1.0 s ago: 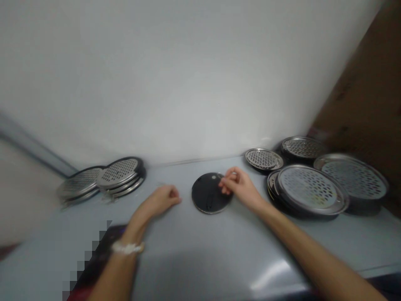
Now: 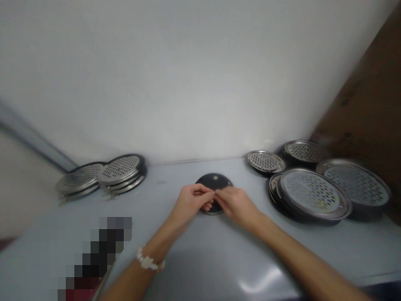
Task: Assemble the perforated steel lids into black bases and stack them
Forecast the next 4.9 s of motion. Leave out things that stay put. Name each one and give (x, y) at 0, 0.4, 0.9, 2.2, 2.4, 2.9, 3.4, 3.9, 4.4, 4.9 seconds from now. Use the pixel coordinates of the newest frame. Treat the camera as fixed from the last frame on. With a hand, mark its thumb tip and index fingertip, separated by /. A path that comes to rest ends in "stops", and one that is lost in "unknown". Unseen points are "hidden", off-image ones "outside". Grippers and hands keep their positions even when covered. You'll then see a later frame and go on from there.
small metal hanging hook: (214, 194) (214, 191) (215, 194) (218, 190) (218, 191) (215, 186) (212, 192) (206, 207) (204, 210) (208, 211)
left hand: (217, 194)/(213, 196) (215, 193)/(209, 190) (217, 196)/(216, 193) (221, 192)/(207, 194) (220, 190)/(206, 193) (207, 179)/(197, 181) (213, 192)/(215, 190) (204, 208)/(208, 209) (201, 209)/(208, 211) (208, 210)/(213, 212)
right hand: (215, 198)/(215, 202) (217, 194)/(218, 200) (218, 197)/(219, 202) (223, 195)/(221, 201) (222, 197)/(220, 201) (220, 196)/(219, 199) (211, 198)/(211, 183) (216, 207)/(211, 213) (215, 210)/(206, 215) (220, 210)/(216, 218)

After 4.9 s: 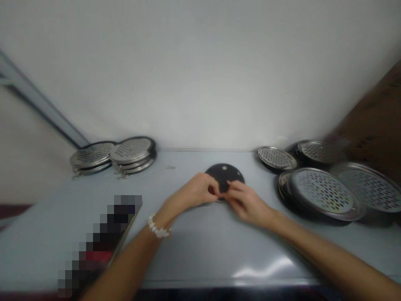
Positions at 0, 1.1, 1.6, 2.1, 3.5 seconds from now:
black base fitted with perforated steel lid: (224, 181) (232, 176) (186, 158) (176, 158) (171, 160)
small metal hanging hook: (221, 196) hidden hidden hidden (151, 177)
left hand: (216, 197)/(221, 200) (220, 186)/(227, 177) (182, 160)/(178, 158) (174, 162)/(171, 161) (254, 158)/(251, 159)
right hand: (229, 198)/(224, 205) (225, 187)/(213, 187) (233, 179)/(227, 174) (228, 183)/(222, 181) (224, 195)/(224, 198)

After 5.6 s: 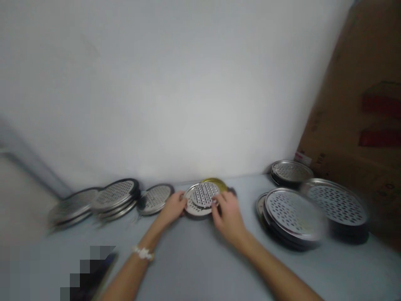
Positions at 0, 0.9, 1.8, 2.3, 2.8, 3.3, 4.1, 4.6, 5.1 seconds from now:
rimmed perforated steel lid: (200, 201) (191, 266) (191, 266) (191, 266) (185, 260) (178, 240) (172, 236) stops
flat perforated steel disc: (205, 195) (198, 267) (198, 267) (198, 267) (193, 258) (187, 236) (186, 222) (217, 249) (224, 255)
gold metal tray: (214, 186) (207, 194) (190, 190) (198, 206) (244, 259) (224, 264) stops
empty black round base: (231, 194) (214, 212) (218, 203) (227, 199) stops
right hand: (215, 204)/(212, 203) (218, 203)/(219, 201) (227, 203)/(222, 195) (210, 206)/(211, 194) (261, 236)/(257, 230) (244, 250)/(242, 241) (246, 250)/(240, 241) (255, 251)/(249, 241) (257, 246)/(252, 240)

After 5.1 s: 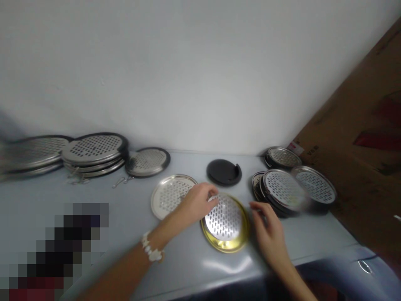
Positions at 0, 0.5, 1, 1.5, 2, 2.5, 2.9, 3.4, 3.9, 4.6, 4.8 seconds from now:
flat perforated steel disc: (223, 217) (224, 222) (224, 221) (225, 218) (226, 218) (227, 220) (224, 222) (224, 223) (221, 227) (223, 225) (224, 224)
left hand: (216, 201)/(218, 196) (208, 192)/(212, 194) (209, 198)/(212, 199) stops
right hand: (255, 212)/(249, 207) (233, 234)/(230, 216) (228, 238)/(226, 218) (229, 235)/(228, 220) (231, 236)/(227, 217) (230, 241)/(221, 214) (228, 243)/(217, 216) (246, 217)/(237, 204) (241, 224)/(233, 208) (230, 247)/(223, 216) (229, 245)/(223, 214)

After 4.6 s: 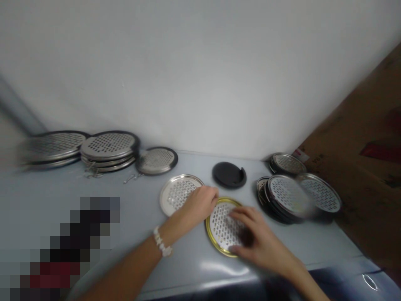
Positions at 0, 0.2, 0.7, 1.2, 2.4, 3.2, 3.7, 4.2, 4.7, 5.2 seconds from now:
left hand: (215, 198)/(216, 202) (215, 198)/(216, 202) (215, 199)/(216, 203) (216, 199)/(216, 202) (216, 198)/(216, 203) (215, 197)/(216, 203) (225, 228)/(228, 201) (222, 236)/(225, 207) stops
right hand: (234, 248)/(228, 217) (234, 246)/(229, 216) (236, 244)/(228, 212) (236, 245)/(233, 227) (239, 220)/(234, 221) (243, 223)/(234, 223) (243, 222)/(235, 222) (240, 221)/(234, 222) stops

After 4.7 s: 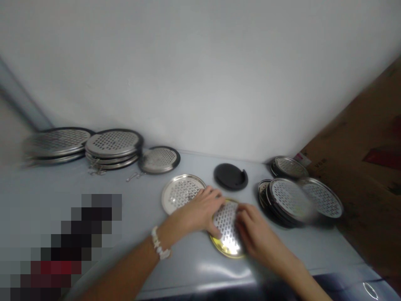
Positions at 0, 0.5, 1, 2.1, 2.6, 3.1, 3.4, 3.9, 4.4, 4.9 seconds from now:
gold metal tray: (230, 228) (230, 228) (229, 228) (225, 232) stops
left hand: (222, 236)/(225, 209) (221, 237)/(224, 208) (220, 237)/(221, 209) (216, 200)/(217, 206) stops
right hand: (241, 223)/(233, 222) (240, 224)/(233, 222) (238, 224)/(233, 225) (238, 233)/(232, 220) (245, 241)/(241, 224) (244, 243)/(243, 224) (247, 245)/(243, 224) (243, 252)/(241, 225) (242, 251)/(244, 223) (242, 254)/(241, 232)

